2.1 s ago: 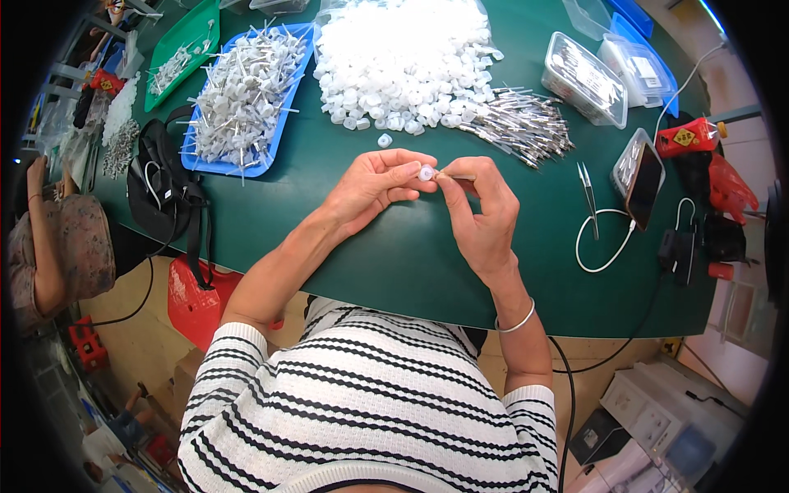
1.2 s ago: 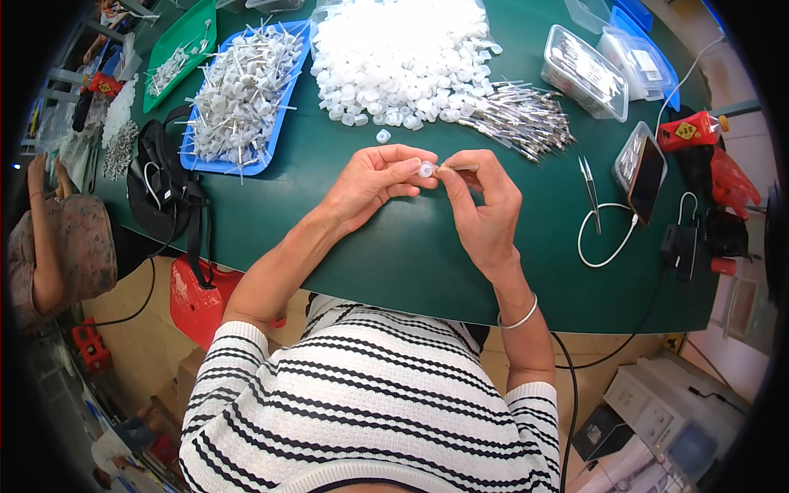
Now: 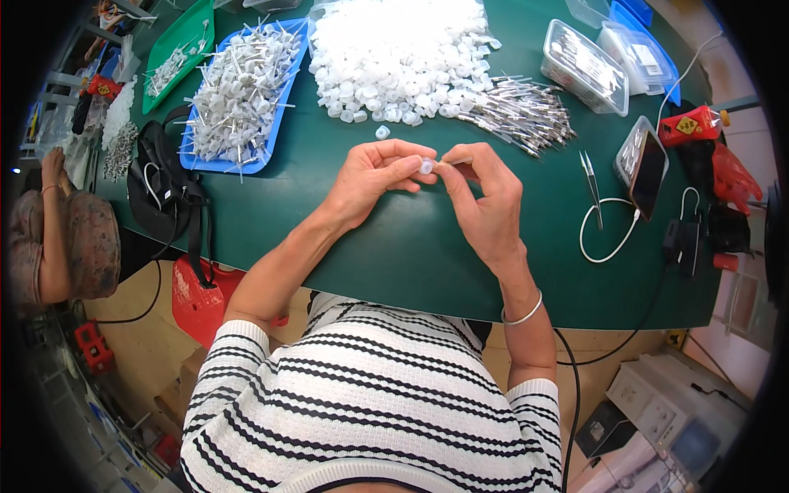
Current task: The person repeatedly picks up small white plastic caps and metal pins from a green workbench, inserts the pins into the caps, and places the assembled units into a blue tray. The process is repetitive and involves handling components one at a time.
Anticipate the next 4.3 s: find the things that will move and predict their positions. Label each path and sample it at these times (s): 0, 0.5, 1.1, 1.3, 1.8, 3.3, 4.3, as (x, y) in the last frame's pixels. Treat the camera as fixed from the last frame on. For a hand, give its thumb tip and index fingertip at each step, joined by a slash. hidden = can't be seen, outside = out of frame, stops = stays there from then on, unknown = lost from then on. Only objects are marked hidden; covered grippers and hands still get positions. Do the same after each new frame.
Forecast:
small white plastic cap: (427, 166) (426, 167) (427, 169) (423, 157) (423, 158) (427, 189) hidden
thin metal pin: (455, 163) (455, 164) (452, 167) (452, 168) (438, 164) (437, 194) hidden
left hand: (418, 157)/(430, 155) (418, 157)/(431, 156) (419, 160)/(430, 159) (417, 158)/(426, 144) (414, 167)/(423, 150) (424, 182)/(424, 174) (207, 93)/(204, 89)
right hand: (446, 165)/(451, 161) (444, 168)/(451, 162) (436, 170)/(443, 163) (440, 169)/(444, 158) (439, 172)/(446, 170) (438, 182)/(430, 196) (505, 126)/(506, 119)

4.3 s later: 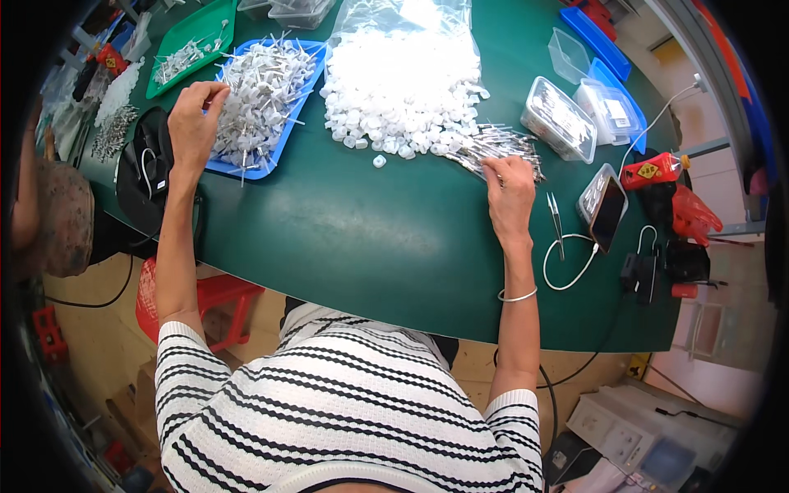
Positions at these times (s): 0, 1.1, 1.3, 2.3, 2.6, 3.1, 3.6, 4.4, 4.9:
thin metal pin: hidden (477, 194) (484, 189) (452, 184) (453, 183) (449, 187) (447, 189) stops
left hand: (228, 91)/(225, 87) (433, 183)/(441, 169) (433, 186)/(439, 174) (407, 183)/(415, 182) (405, 182)/(415, 180) unknown
right hand: (486, 167)/(487, 161) (479, 197)/(483, 194) (484, 195)/(484, 187) (449, 182)/(441, 177) (445, 184)/(443, 177) (441, 188)/(443, 183) (436, 190)/(440, 185) stops

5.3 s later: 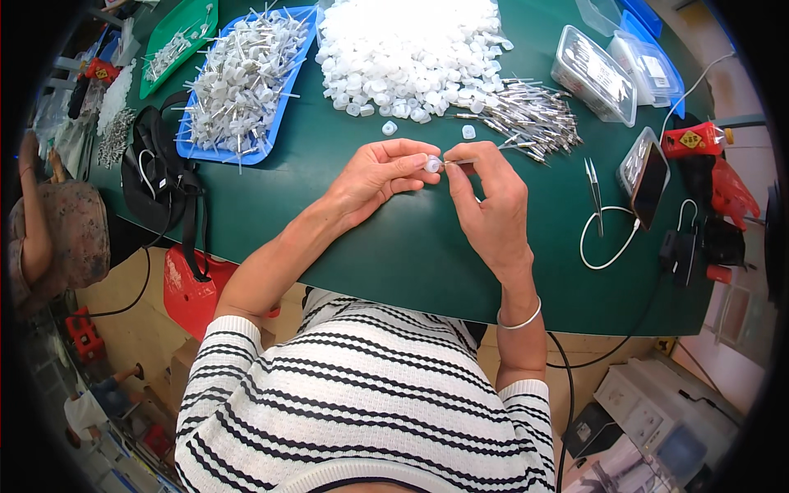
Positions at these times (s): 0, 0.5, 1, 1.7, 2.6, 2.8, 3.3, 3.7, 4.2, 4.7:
small white plastic cap: (433, 164) (432, 163) (432, 164) (432, 159) (432, 170) (439, 172) (436, 193) (408, 179) hidden hidden
thin metal pin: (461, 163) (461, 162) (460, 164) (447, 168) (440, 174) (438, 176) (434, 180) (431, 184) hidden hidden
thin metal pin: hidden hidden hidden hidden hidden hidden hidden hidden (474, 198) (533, 164)
left hand: (421, 156)/(433, 153) (421, 156)/(433, 153) (420, 156)/(432, 153) (427, 165)/(431, 144) (426, 182)/(427, 164) (427, 182)/(433, 154) (431, 188)/(430, 178) (409, 167)/(411, 166) (222, 60)/(218, 56) (445, 135)/(467, 127)
right hand: (455, 166)/(456, 158) (452, 166)/(455, 159) (449, 167)/(454, 160) (448, 173)/(450, 173) (438, 175)/(442, 176) (447, 176)/(437, 180) (445, 189)/(435, 205) (464, 178)/(457, 173) (481, 210)/(488, 199) (525, 168)/(525, 153)

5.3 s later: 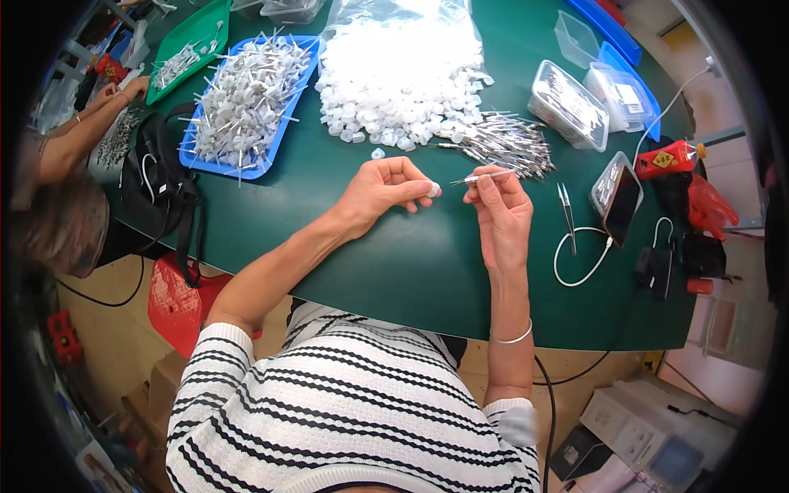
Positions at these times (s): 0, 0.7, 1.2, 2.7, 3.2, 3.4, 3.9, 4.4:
thin metal pin: (486, 176) (463, 178) (454, 183) (454, 188) (454, 189) (454, 189) (450, 192) (448, 192)
right hand: (483, 179)/(478, 170) (453, 179)/(455, 176) (441, 185)/(443, 185) (438, 191)/(444, 184) stops

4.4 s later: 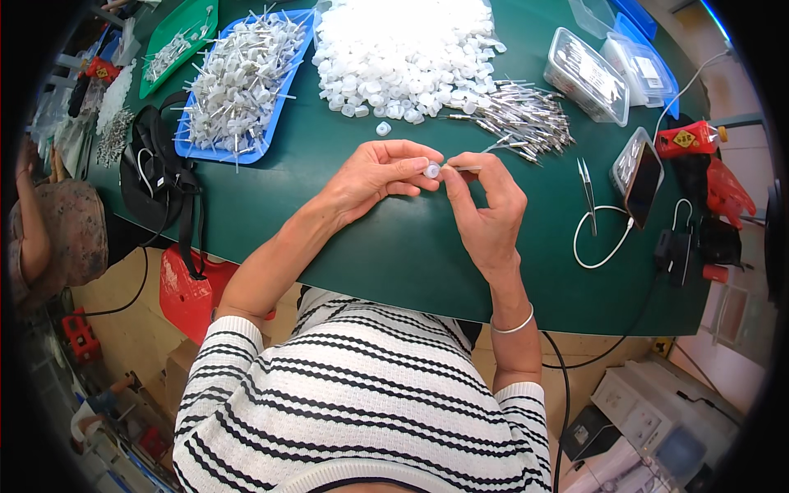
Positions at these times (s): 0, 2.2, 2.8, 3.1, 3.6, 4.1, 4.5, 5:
thin metal pin: (462, 169) (462, 166) (461, 166) (461, 166) (458, 169) (452, 174) (445, 172) (441, 179)
right hand: (447, 171)/(457, 166) (448, 169)/(457, 164) (446, 170)/(453, 165) (447, 170)/(453, 165) (446, 174)/(451, 167) (451, 175)/(453, 165) (445, 176)/(450, 177) (444, 183)/(445, 197)

